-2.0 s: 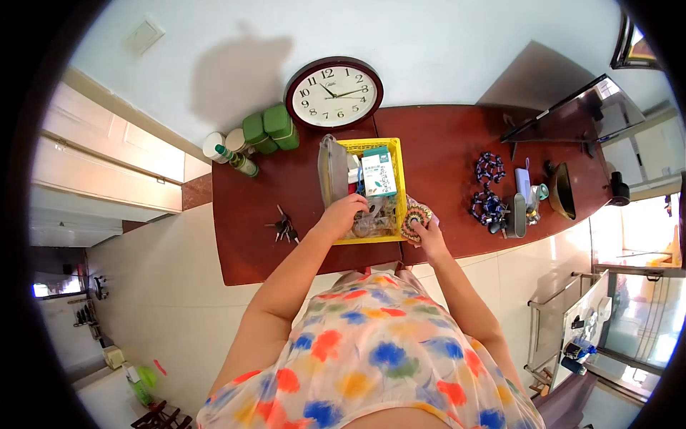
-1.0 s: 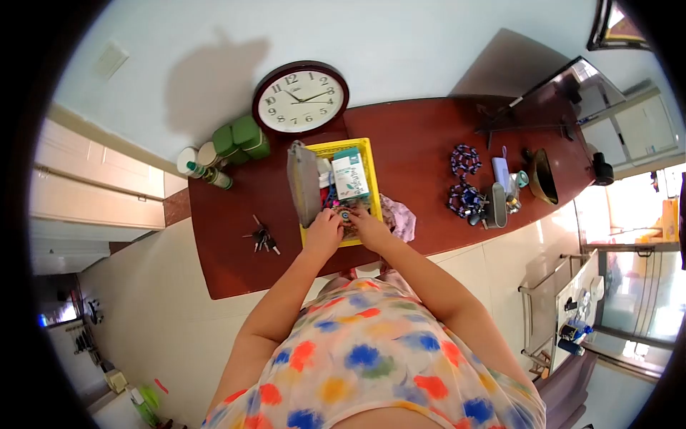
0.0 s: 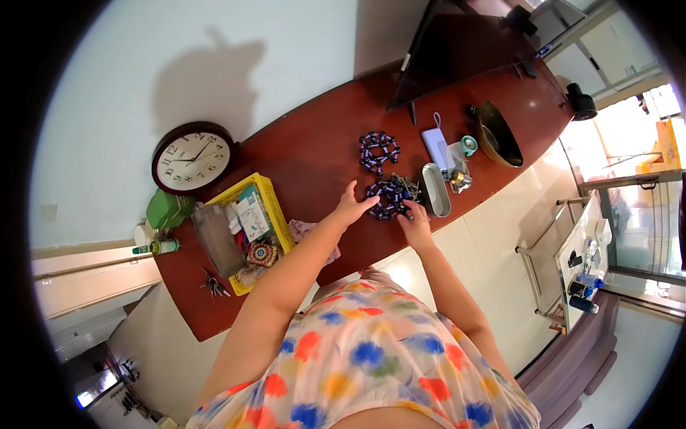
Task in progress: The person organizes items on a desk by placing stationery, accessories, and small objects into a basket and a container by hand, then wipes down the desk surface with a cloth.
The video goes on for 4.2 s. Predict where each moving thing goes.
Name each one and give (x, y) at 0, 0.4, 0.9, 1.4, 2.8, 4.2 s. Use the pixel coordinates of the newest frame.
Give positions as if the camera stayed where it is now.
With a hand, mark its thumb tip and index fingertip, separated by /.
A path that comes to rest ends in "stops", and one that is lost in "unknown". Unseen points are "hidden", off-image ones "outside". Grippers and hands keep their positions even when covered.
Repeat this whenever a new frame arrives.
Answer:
purple beaded massage ring: (386, 199) (372, 201) (327, 205) (255, 221) (222, 216) (227, 211)
purple beaded massage ring: (378, 151) (378, 151) (375, 152) (349, 167) (242, 257) (243, 257)
left hand: (376, 200)/(353, 183) (369, 201)/(353, 185) (322, 209)/(304, 193) (247, 230)/(231, 215) (226, 266)/(215, 250) (384, 241)/(376, 227)
right hand: (398, 217)/(405, 200) (392, 214)/(390, 203) (380, 152)/(387, 136) (356, 167)/(357, 154) (247, 234)/(230, 221) (441, 206)/(445, 195)

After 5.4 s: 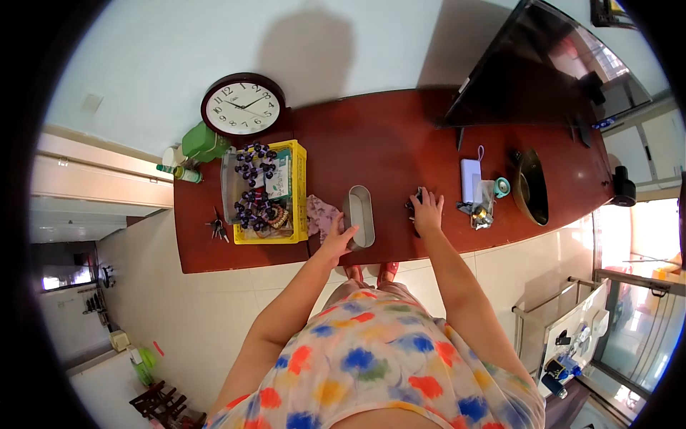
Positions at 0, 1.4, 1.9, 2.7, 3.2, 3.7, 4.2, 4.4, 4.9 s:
gray oval container: (360, 217) (385, 214) (373, 221) (385, 220) (376, 224) (376, 223) (364, 224) (360, 227) (356, 229)
key bunch with blue tag: (416, 201) (388, 218) (364, 229) stops
key bunch with dark fob: hidden (431, 204) (427, 199) (412, 211) (384, 214) (379, 214) (362, 210) stops
left hand: (357, 226)/(342, 215) (383, 232)/(369, 209) (371, 236)/(354, 214) (382, 234)/(367, 215) (372, 240)/(359, 217) (372, 238)/(360, 217) (360, 237)/(347, 222) (357, 241)/(343, 225) (352, 241)/(340, 226)
right hand: (414, 215)/(414, 194) (385, 229)/(385, 216) (421, 205)/(430, 193) (414, 205)/(407, 202) (382, 224)/(378, 210) (381, 226)/(387, 200) (406, 217)/(421, 192) (397, 222)/(407, 192) (396, 216)/(396, 198)

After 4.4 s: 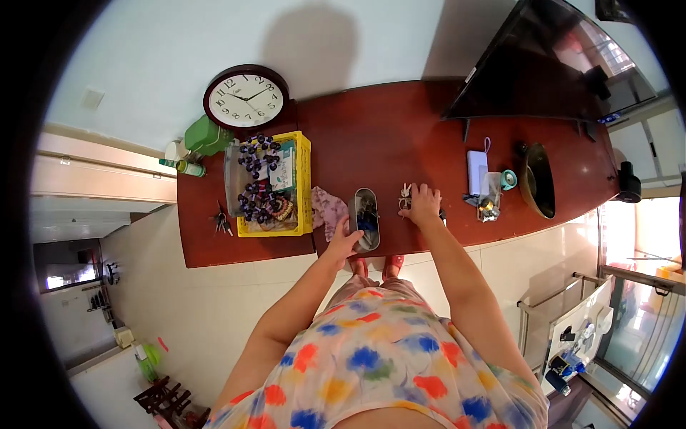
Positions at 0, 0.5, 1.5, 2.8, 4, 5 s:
gray oval container: (366, 219) (361, 220) (372, 207) (375, 213) (375, 214) (335, 221)
small silver key bunch: (405, 197) (401, 200) (380, 212) (379, 232) (379, 232) hidden
key bunch with black car key: (442, 216) (442, 216) (442, 216) (430, 220) (421, 209) (333, 233)
left hand: (362, 233)/(349, 217) (357, 233)/(345, 218) (368, 220)/(357, 205) (371, 229)/(357, 210) (373, 229)/(358, 211) (338, 243)/(321, 224)
right hand: (403, 214)/(413, 183) (402, 208)/(402, 190) (380, 205)/(380, 203) (426, 234)/(436, 204) (415, 214)/(418, 203) (349, 236)/(346, 218)

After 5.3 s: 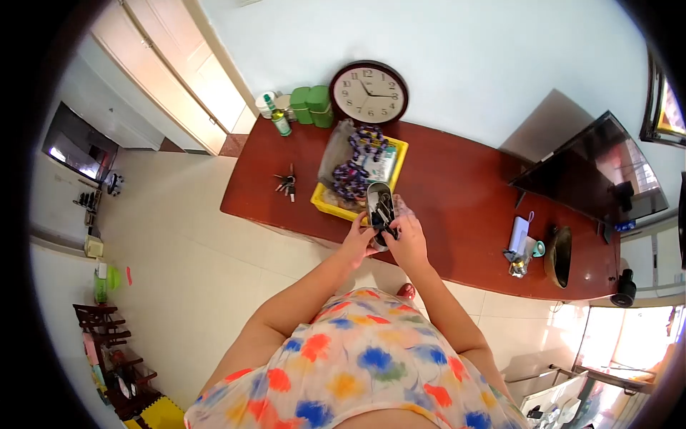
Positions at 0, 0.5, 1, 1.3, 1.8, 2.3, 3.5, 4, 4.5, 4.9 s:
gray oval container: (381, 212) (278, 217) (247, 217) (252, 206) (262, 202) (270, 213) (292, 203) stops
key bunch with black car key: (384, 221) (217, 189) (217, 189) (217, 189) (217, 189) hidden hidden hidden hidden hidden
bunch of black-headed keys: (287, 183) (287, 183) (288, 182) (294, 189) (288, 176) (277, 198) (285, 193) stops
pink cloth: (402, 206) (402, 206) (402, 206) (402, 206) (402, 206) (402, 206) (402, 206) (408, 206) (423, 147) (425, 131)
left hand: (375, 229)/(365, 215) (269, 231)/(267, 220) (242, 228)/(239, 221) (246, 215)/(244, 211) (254, 213)/(252, 203) (259, 225)/(259, 209) (283, 210)/(276, 202) (358, 202)/(362, 196) (399, 188)/(404, 186) (400, 187)/(406, 182)
right hand: (388, 234)/(395, 225) (285, 226)/(285, 218) (280, 191)/(285, 174) (286, 191)/(286, 177) (268, 165)/(271, 159) (256, 197)/(254, 187) (370, 244)/(372, 234) (394, 220)/(396, 206) (411, 157)/(409, 146) (415, 137)/(416, 128)

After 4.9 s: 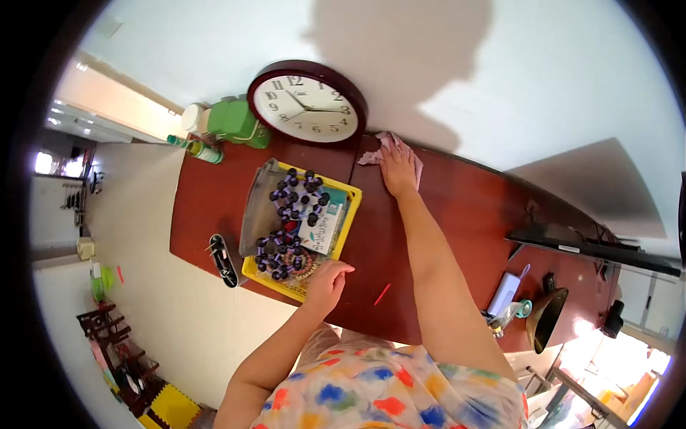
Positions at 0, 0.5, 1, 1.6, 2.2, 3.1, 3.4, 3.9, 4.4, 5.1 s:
pink cloth: (396, 158) (504, 196) (451, 214) (451, 282) (352, 289) (456, 327) (455, 304) (493, 230) (481, 187) (355, 299)
thin red stick: (382, 294) (382, 294) (382, 294) (383, 289) (306, 269) hidden hidden hidden hidden hidden
left hand: (341, 273)/(349, 269) (364, 283)/(373, 282) (365, 291)/(369, 285) (380, 295)/(375, 291) (315, 289)/(308, 282) (342, 329)/(345, 324) (364, 312)/(374, 293) (373, 291)/(380, 261) (372, 290)/(378, 260) (278, 293)/(279, 288)
right hand: (382, 162)/(384, 146) (505, 182)/(516, 180) (441, 217)/(448, 204) (440, 287)/(448, 273) (335, 299)/(338, 283) (447, 324)/(464, 323) (441, 301)/(460, 294) (484, 221)/(502, 220) (467, 182)/(481, 167) (344, 313)/(332, 299)

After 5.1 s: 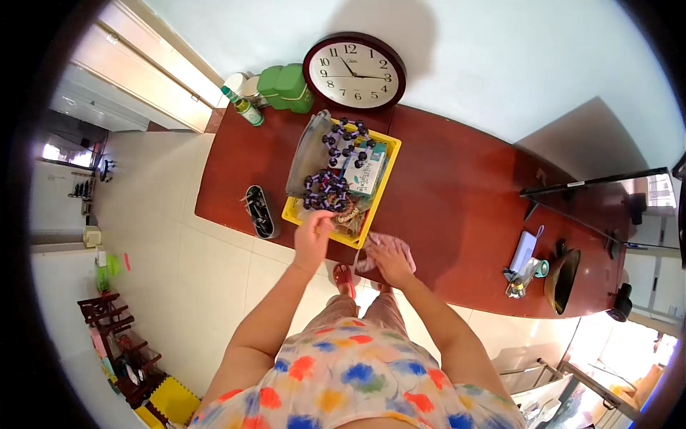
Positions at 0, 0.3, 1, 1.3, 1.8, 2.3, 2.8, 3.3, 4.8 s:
gray oval container: (262, 212) (262, 212) (262, 212) (262, 212) (262, 212) (262, 212) (262, 212) (262, 212) (299, 155)
pink cloth: (388, 252) (412, 257) (417, 262) stops
yellow plastic basket: (343, 181) (343, 181) (349, 182) (380, 180) (479, 171) (486, 167) stops
left hand: (328, 220)/(329, 216) (290, 205)/(281, 189) (303, 215)/(306, 205) (334, 223)/(335, 214) (443, 199)/(444, 193) (458, 196)/(459, 190) (441, 197)/(432, 187) (282, 196)/(281, 187) (237, 101)/(230, 92)
right hand: (379, 264)/(368, 249) (399, 258)/(398, 251) (358, 238)/(367, 224) (400, 240)/(404, 222) (496, 225)/(498, 211) (504, 214)/(505, 202) (496, 220)/(502, 220) (359, 209)/(364, 201) (303, 184)/(304, 172)

